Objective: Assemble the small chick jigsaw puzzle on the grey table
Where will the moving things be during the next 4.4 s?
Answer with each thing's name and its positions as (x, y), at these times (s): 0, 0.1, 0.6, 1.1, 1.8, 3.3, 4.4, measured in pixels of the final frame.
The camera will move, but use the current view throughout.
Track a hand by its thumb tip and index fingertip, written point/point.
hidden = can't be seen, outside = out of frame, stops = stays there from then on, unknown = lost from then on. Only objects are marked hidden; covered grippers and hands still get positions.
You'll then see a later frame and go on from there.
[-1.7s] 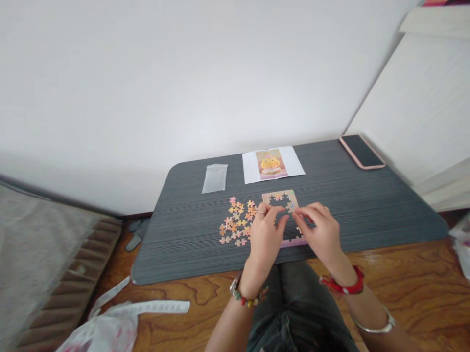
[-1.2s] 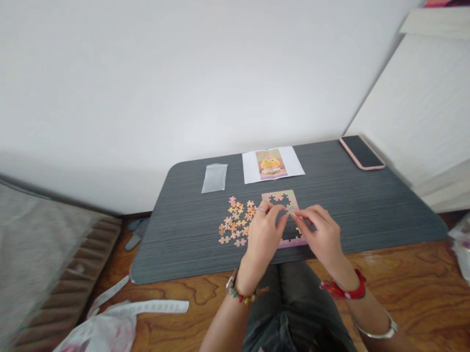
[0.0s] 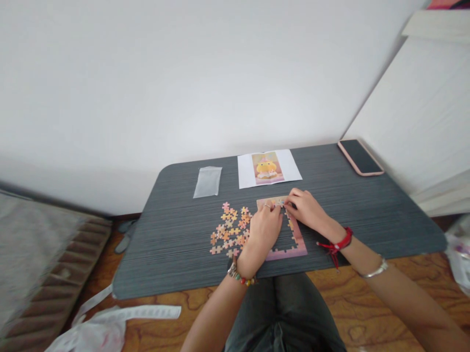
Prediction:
beige jigsaw piece: hidden hidden hidden hidden (222, 238) (240, 222) (264, 232)
left hand: (280, 214)/(279, 212) (280, 214)/(279, 212) (280, 214)/(280, 211) (269, 224)/(270, 217) (219, 239)/(223, 232) (235, 227)/(232, 220) (257, 237)/(261, 236)
right hand: (285, 205)/(285, 206) (285, 204)/(285, 206) (289, 207)/(285, 208) (290, 214)/(285, 213) (242, 234)/(241, 235) (242, 225)/(240, 228) (274, 233)/(266, 227)

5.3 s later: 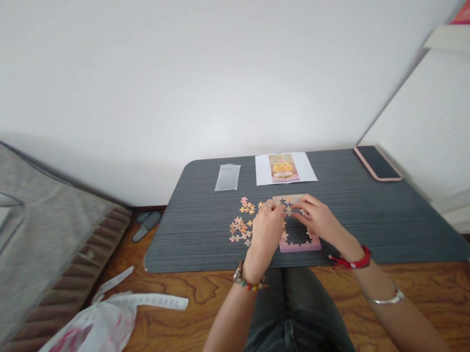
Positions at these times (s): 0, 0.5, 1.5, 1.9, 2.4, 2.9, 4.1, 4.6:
beige jigsaw piece: (288, 209) (282, 201) stops
left hand: (283, 214)/(285, 211) (277, 202)/(278, 204) (277, 206)/(278, 208) (274, 209)/(276, 204) (239, 248)/(231, 238) (245, 243)/(236, 231) (237, 238)/(234, 227) (239, 228)/(237, 223)
right hand: (293, 214)/(291, 211) (286, 203)/(285, 205) (288, 205)/(286, 207) (294, 205)/(288, 206) (273, 240)/(274, 240) (265, 234)/(269, 234) (274, 231)/(273, 229) (275, 237)/(271, 235)

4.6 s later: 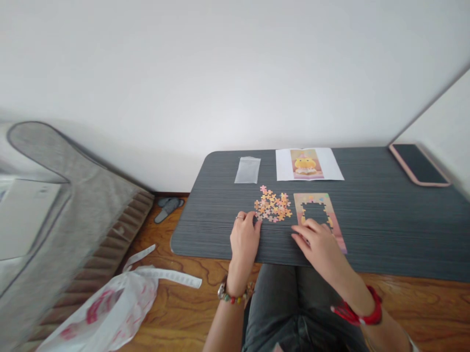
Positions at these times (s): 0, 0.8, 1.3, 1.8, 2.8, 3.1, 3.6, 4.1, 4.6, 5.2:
pinkish-grey jigsaw piece: hidden hidden hidden (270, 218) (273, 223) (275, 224) (295, 221) (307, 204) stops
left hand: (258, 221)/(256, 216) (260, 213)/(262, 207) (262, 206)/(263, 207) (262, 209)/(263, 208) (267, 225)/(269, 226) (271, 226)/(272, 224) (289, 225)/(290, 222) (301, 207)/(300, 207) (298, 210)/(299, 210) (300, 210)/(300, 210)
right hand: (296, 234)/(291, 231) (284, 212)/(284, 214) (283, 213)/(283, 212) (284, 215)/(285, 215) (282, 227)/(278, 223) (280, 226)/(276, 223) (300, 224)/(297, 221) (312, 209)/(311, 209) stops

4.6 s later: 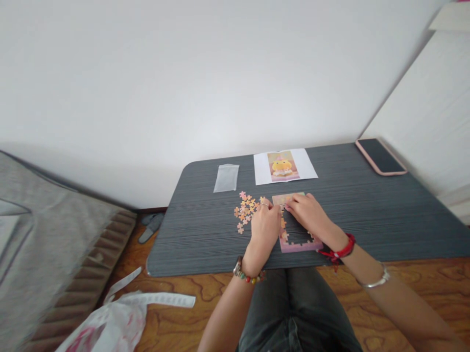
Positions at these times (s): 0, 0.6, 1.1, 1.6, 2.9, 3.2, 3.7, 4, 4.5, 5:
pink jigsaw piece: (242, 195) (242, 195) (242, 195) (242, 195) (242, 195) (243, 195) (252, 217) (260, 227) (281, 224) (294, 211)
left hand: (277, 212)/(279, 212) (279, 213)/(280, 213) (280, 214)/(282, 213) (243, 236)/(245, 229) (238, 197)/(241, 195) (240, 195)/(241, 196) (251, 219)/(250, 218) (257, 233)/(257, 229) (279, 231)/(278, 227) (290, 214)/(289, 210)
right hand: (288, 207)/(289, 209) (289, 207)/(289, 210) (292, 210)/(287, 209) (286, 242)/(281, 243) (267, 235)/(264, 232) (270, 237)/(268, 236) (263, 225)/(259, 216) (264, 232)/(261, 229) (287, 231)/(282, 226) (298, 215)/(296, 213)

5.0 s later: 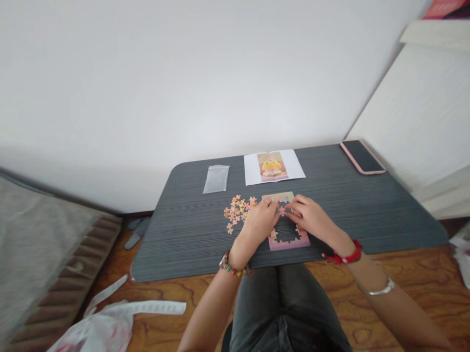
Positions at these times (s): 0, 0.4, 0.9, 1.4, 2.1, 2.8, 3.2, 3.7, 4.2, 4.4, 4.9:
left hand: (279, 214)/(277, 210) (274, 204)/(273, 204) (277, 205)/(277, 207) (276, 207)/(276, 208) (259, 217)/(261, 216) (227, 220)/(228, 215) (223, 221)/(225, 217) (225, 228)/(227, 223) (226, 231)/(230, 228) (225, 235)/(228, 235) (223, 235)/(228, 232)
right hand: (286, 214)/(285, 213) (283, 206)/(282, 206) (283, 206)/(282, 206) (285, 208)/(282, 209) (284, 214)/(277, 212) (267, 217)/(267, 218) (245, 211)/(245, 212) (238, 209)/(238, 211) (238, 236)/(238, 231) (233, 237)/(235, 232) (236, 233)/(236, 234)

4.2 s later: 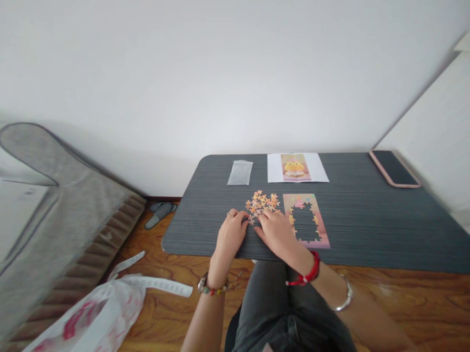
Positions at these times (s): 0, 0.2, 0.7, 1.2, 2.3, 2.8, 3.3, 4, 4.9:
grey-pink jigsaw piece: (251, 221) (252, 222) (251, 223) (256, 224) (306, 201) stops
left hand: (246, 221)/(250, 219) (245, 224)/(248, 225) (243, 225)/(248, 223) (250, 227)/(254, 226) (301, 206)/(300, 207) (301, 210)/(301, 208) (302, 212)/(302, 208) (281, 212)/(282, 202) (284, 212)/(286, 201)
right hand: (258, 227)/(258, 223) (253, 227)/(254, 224) (256, 224)/(256, 225) (263, 225)/(263, 227) (309, 206)/(310, 207) (310, 206)/(311, 209) (312, 209)/(310, 211) (317, 209)/(312, 202) (316, 206)/(311, 201)

